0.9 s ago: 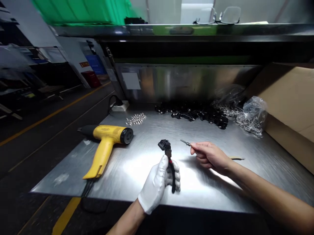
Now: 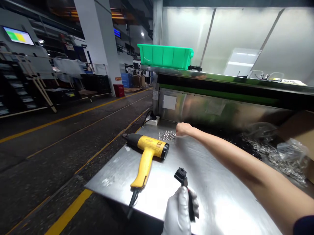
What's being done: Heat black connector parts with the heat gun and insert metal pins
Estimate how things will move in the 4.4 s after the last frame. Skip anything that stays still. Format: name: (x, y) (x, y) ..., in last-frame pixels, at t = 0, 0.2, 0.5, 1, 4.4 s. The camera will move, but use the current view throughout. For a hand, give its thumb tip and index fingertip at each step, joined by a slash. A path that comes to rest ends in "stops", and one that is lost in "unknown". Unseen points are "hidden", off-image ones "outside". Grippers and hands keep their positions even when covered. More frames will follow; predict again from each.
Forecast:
red and black pliers: (186, 189) (187, 190) (185, 186) outside hidden
metal hex key: (193, 140) (186, 135) (177, 129) (260, 158) (278, 191)
black connector part: (181, 175) (182, 176) (179, 173) outside hidden
left hand: (183, 186)/(196, 198) (185, 187)/(195, 198) (184, 184)/(196, 196) outside unknown
right hand: (175, 135)/(177, 132) (174, 134)/(176, 130) (178, 127)/(180, 123) (257, 154)/(252, 153) (226, 177)/(223, 167)

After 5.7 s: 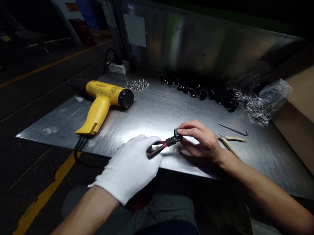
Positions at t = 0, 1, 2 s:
yellow heat gun: (104, 97) (104, 97) (137, 105)
red and black pliers: (162, 145) (108, 167) outside
black connector part: (178, 134) (125, 147) (10, 197)
left hand: (155, 153)/(157, 157) (113, 167)/(108, 185) outside/(22, 227)
right hand: (183, 139)/(178, 134) (162, 152)/(156, 143) (139, 123)/(136, 125)

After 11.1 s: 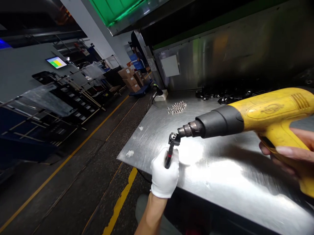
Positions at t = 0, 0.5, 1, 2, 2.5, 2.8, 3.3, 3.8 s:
yellow heat gun: hidden hidden (270, 114) (271, 114) (265, 118) (261, 121) (255, 125) (249, 127)
black connector part: (174, 139) (175, 138) (176, 137) (175, 137) (170, 134) (167, 139) stops
left hand: (177, 153)/(177, 160) (177, 152)/(175, 162) (177, 151)/(175, 162) (177, 151)/(175, 162) (176, 150)/(174, 158) (173, 153)/(167, 156) stops

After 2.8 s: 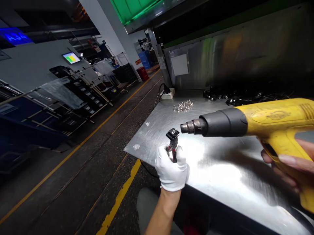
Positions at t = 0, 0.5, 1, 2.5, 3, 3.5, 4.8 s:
yellow heat gun: (269, 124) (263, 127) (257, 129) (194, 127) (175, 122) (158, 117) (158, 117)
red and black pliers: (173, 148) (173, 148) (173, 147) (141, 167) (115, 194) (163, 158) (204, 154)
beige-handled cutters: hidden hidden hidden hidden hidden outside (266, 157)
black connector part: (172, 134) (172, 134) (172, 134) (138, 153) (113, 180) (166, 144) (216, 148)
left hand: (177, 148)/(172, 150) (176, 149)/(171, 151) (176, 149)/(170, 149) (142, 173)/(152, 166) (116, 196)/(130, 186) (169, 166)/(169, 158) (209, 160)/(204, 152)

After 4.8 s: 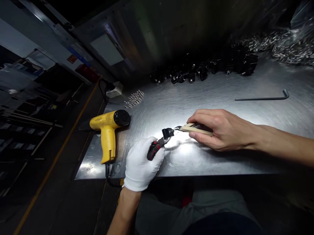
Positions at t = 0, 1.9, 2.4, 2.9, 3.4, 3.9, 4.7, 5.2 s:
red and black pliers: (158, 145) (159, 146) (162, 145) (164, 143) (166, 142) (167, 141) (165, 148) (162, 155)
metal hex key: (262, 99) (186, 129) (188, 128) (189, 127) (189, 128) (189, 128) (192, 134) (191, 141)
beige-handled cutters: (194, 129) hidden hidden (214, 114) stops
black connector part: (168, 133) (170, 133) (173, 133) (174, 132) (174, 131) (175, 130) (174, 138) (173, 146)
left hand: (163, 149)/(159, 143) (165, 150)/(159, 145) (167, 148)/(160, 144) (168, 146)/(158, 151) (169, 146)/(159, 153) (171, 146)/(161, 154) (168, 152)/(159, 155) (166, 159)/(159, 153)

